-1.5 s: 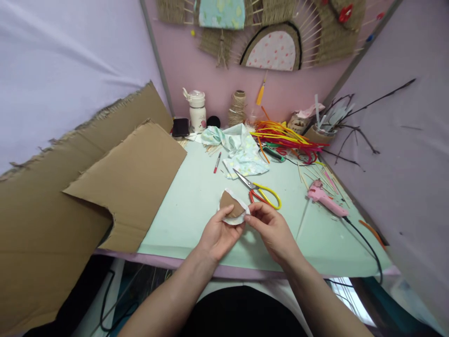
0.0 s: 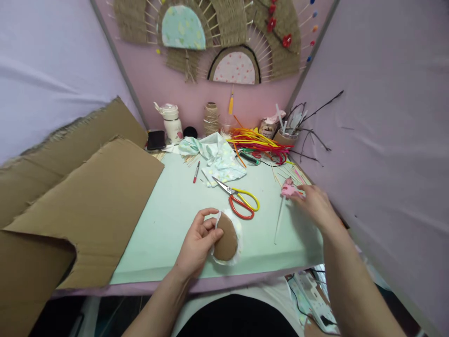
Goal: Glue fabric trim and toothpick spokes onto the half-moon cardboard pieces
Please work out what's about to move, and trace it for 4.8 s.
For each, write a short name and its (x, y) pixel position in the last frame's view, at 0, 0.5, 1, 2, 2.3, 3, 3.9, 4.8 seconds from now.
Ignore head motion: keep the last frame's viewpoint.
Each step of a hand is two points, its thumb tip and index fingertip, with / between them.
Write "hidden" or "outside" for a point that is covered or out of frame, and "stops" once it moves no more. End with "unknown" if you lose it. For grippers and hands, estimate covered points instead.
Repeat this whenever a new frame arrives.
half-moon cardboard piece with fabric trim: (226, 238) (225, 244) (228, 247) (231, 250) (230, 244) (232, 247) (231, 247) (197, 232)
pink hot glue gun: (294, 192) (305, 186) (299, 198) (278, 237) (280, 237) (277, 236) (277, 236) hidden
left hand: (225, 227)/(217, 212) (224, 231)/(218, 215) (226, 235)/(220, 219) (228, 238)/(222, 224) (228, 236)/(225, 229) (229, 237)/(225, 229) (229, 238)/(224, 231) (352, 279)/(362, 263)
right hand: (289, 194)/(294, 190) (301, 193)/(300, 197) unknown

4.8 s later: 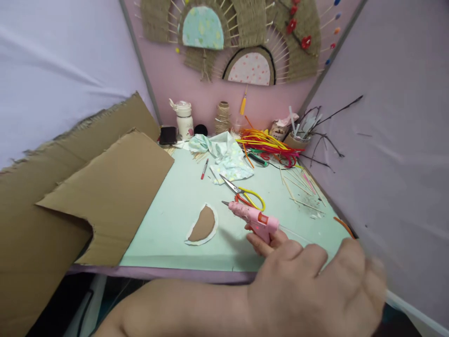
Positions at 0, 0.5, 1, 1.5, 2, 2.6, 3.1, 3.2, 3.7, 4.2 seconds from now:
half-moon cardboard piece with fabric trim: (203, 226) (203, 226) (203, 226) (203, 226) (203, 226) (203, 226) (205, 221) (206, 220) (226, 228) (227, 231)
pink hot glue gun: hidden hidden (252, 218) (250, 222) (245, 219) (241, 216) (253, 217) (254, 217) (270, 223) (268, 224)
left hand: (359, 280)/(370, 267) (324, 262)/(327, 270) (289, 274)/(307, 291) (276, 268)/(293, 281) (269, 260)/(279, 268) (261, 252)/(276, 249) (211, 219)/(197, 216) (212, 220)/(200, 217) (228, 213)/(231, 213) (230, 216)/(233, 216)

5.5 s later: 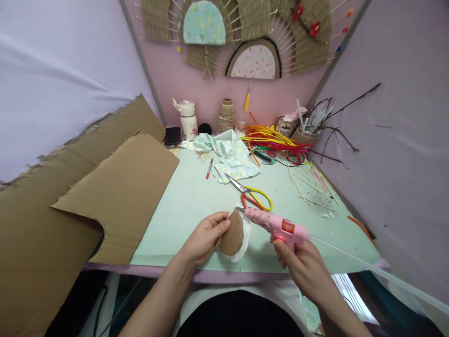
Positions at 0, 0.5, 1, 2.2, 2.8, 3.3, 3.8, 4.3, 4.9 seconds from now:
half-moon cardboard piece with fabric trim: (234, 234) (233, 228) (228, 217) (235, 228) (242, 226) (245, 233) (244, 236) (228, 228) (234, 228)
pink hot glue gun: (281, 227) (279, 227) (297, 212) (317, 201) (317, 201) (317, 201) (317, 201) (314, 197) (312, 195)
left hand: (234, 220)/(239, 217) (232, 218)/(236, 213) (223, 212)/(226, 208) (239, 228)/(244, 226) (237, 228)/(241, 225) (240, 228)/(240, 224) (240, 225)/(237, 219) (224, 214)/(220, 209) (230, 220)/(231, 211)
right hand: (273, 236)/(278, 256) (273, 238)/(275, 252) (290, 219)/(290, 221) (253, 228)/(246, 223) (258, 221)/(260, 209) (242, 227)/(239, 203) (271, 212)/(276, 199) (314, 199)/(317, 198) (311, 202)/(299, 208)

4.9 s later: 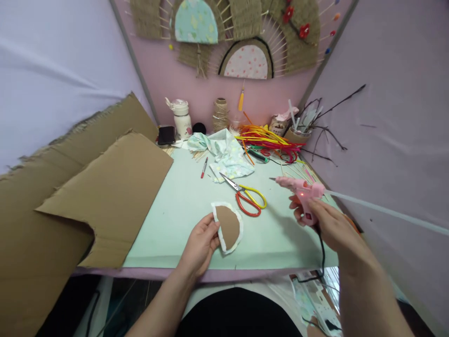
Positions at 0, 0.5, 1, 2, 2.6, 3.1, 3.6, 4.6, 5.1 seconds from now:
half-moon cardboard piece with fabric trim: (228, 227) (226, 228) (227, 228) (226, 228) (226, 228) (224, 226) (223, 224) (222, 223) (250, 246)
pink hot glue gun: (303, 192) (260, 223) (255, 224) (259, 224) (263, 223) (265, 223) (264, 224) (298, 193) (301, 199)
left hand: (225, 219)/(225, 210) (225, 221)/(226, 211) (225, 222)/(227, 211) (224, 223)/(226, 211) (224, 222)/(225, 210) (221, 220)/(223, 209) (219, 219)/(219, 208) (216, 214)/(218, 204) (240, 238)/(247, 225)
right hand: (302, 198)/(291, 205) (262, 233)/(264, 254) (258, 236)/(260, 256) (261, 235)/(265, 258) (265, 234)/(268, 258) (265, 234)/(271, 259) (266, 235)/(271, 260) (296, 203)/(297, 202) (297, 219)/(274, 202)

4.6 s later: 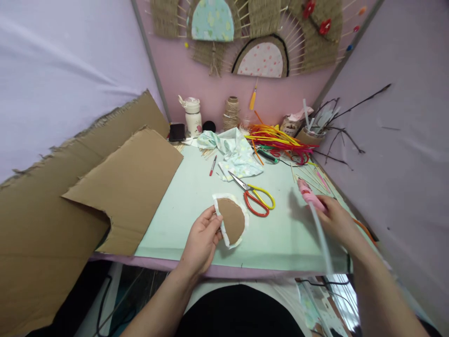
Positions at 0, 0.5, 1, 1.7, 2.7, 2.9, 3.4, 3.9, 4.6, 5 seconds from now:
half-moon cardboard piece with fabric trim: (231, 220) (259, 244) (264, 257) (265, 272) (260, 249) (259, 249) (258, 244) (257, 238) stops
left hand: (226, 211)/(228, 201) (250, 236)/(257, 223) (258, 248)/(269, 237) (264, 254)/(269, 246) (253, 242)/(262, 231) (253, 238)/(259, 228) (252, 234)/(255, 225) (247, 228)/(247, 217) (249, 228)/(246, 218) (251, 231)/(250, 221)
right hand: (307, 205)/(308, 205) (310, 222)/(284, 204) (316, 266)/(245, 228) (287, 312)/(251, 233) (264, 216)/(253, 226) (261, 213)/(257, 229) (257, 219)/(259, 229) (262, 210)/(257, 222) (261, 209)/(256, 225) (259, 207)/(259, 226)

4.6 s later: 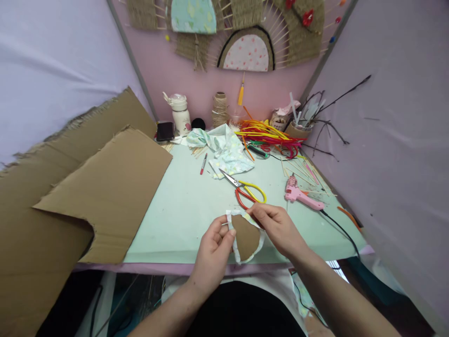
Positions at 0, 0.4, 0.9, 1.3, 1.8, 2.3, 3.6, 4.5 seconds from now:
half-moon cardboard piece with fabric trim: (245, 235) (246, 236) (246, 236) (244, 234) (243, 236) (237, 231) (240, 228) (237, 216)
pink hot glue gun: (301, 195) (301, 195) (301, 195) (301, 195) (301, 195) (301, 195) (297, 194) (314, 188)
left hand: (238, 226)/(237, 215) (241, 229)/(240, 218) (241, 228)/(240, 219) (240, 226)/(239, 216) (233, 220)/(234, 226) (229, 214)/(226, 217) (233, 222)/(241, 223) (234, 221)/(234, 209)
right hand: (249, 205)/(246, 222) (248, 203)/(249, 223) (245, 210)/(248, 224) (251, 206)/(247, 222) (242, 216)/(246, 226) (245, 211)/(237, 215) (298, 198)/(300, 189) (313, 193)/(297, 195)

